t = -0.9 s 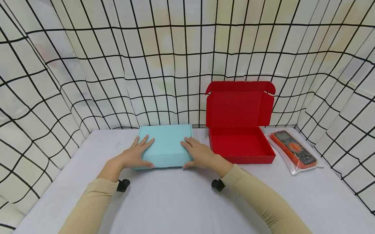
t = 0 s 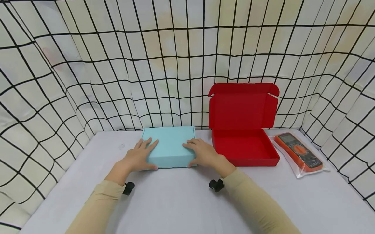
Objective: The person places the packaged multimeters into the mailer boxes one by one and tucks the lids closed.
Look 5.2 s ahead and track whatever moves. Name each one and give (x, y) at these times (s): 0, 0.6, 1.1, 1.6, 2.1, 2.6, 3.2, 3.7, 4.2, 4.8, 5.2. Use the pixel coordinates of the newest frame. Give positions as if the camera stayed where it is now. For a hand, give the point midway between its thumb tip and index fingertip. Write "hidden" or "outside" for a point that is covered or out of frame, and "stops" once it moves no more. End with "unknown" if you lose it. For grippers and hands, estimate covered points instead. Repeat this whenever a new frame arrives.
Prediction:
left hand: (151, 153) (150, 153) (150, 154) (148, 153) (148, 153) (148, 152) (155, 147) (163, 132) (187, 130) (206, 138) (209, 140)
right hand: (178, 154) (179, 153) (177, 153) (175, 153) (175, 152) (175, 153) (185, 141) (213, 127) (241, 124) (268, 125) (275, 132)

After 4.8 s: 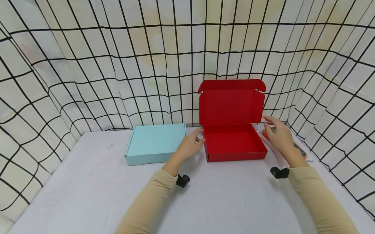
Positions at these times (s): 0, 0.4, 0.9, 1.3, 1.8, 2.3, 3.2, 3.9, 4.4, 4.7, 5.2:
orange multimeter in clear bag: (285, 144) (285, 144) (283, 143) (283, 142) (283, 143) (285, 143) (293, 138) (289, 134) (274, 131) (261, 132) (247, 134)
left hand: (197, 135) (200, 137) (202, 140) stops
right hand: (256, 120) (263, 127) (269, 138) (268, 138) (268, 138) (270, 138) (280, 129) (274, 127) (259, 126) (248, 129) (235, 132)

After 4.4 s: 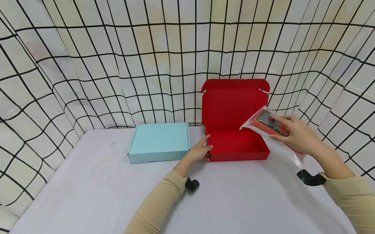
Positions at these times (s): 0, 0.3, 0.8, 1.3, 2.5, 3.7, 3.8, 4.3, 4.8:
orange multimeter in clear bag: (278, 131) (264, 133) (250, 134) (242, 133) (231, 133) (233, 137) stops
right hand: (262, 126) (251, 129) (238, 132) (231, 134) (219, 138) (221, 142) stops

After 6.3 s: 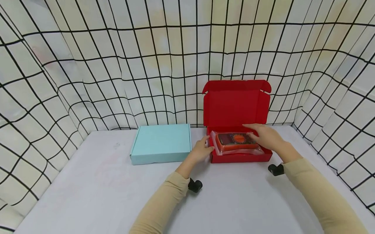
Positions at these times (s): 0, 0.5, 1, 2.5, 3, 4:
left hand: (204, 141) (198, 131) (195, 123) (201, 121) (200, 121) (199, 125)
right hand: (238, 131) (255, 120) (255, 113) (252, 117) (249, 117) (254, 125)

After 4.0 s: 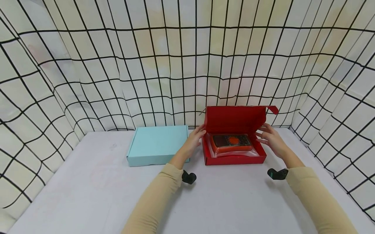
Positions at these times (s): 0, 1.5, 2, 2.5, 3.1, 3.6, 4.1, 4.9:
left hand: (197, 127) (197, 124) (200, 126) (200, 128) (204, 133) (204, 138) (204, 138) (204, 142)
right hand: (252, 128) (262, 119) (260, 123) (260, 122) (253, 132) (251, 138) (249, 138) (248, 143)

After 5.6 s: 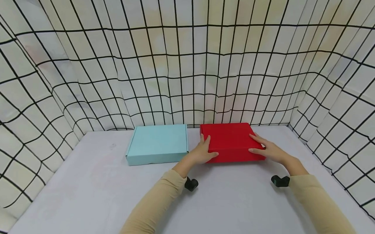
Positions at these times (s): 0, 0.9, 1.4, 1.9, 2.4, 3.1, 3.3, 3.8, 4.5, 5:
right hand: (242, 142) (239, 143) (240, 144) (251, 152) (252, 156) (254, 160) stops

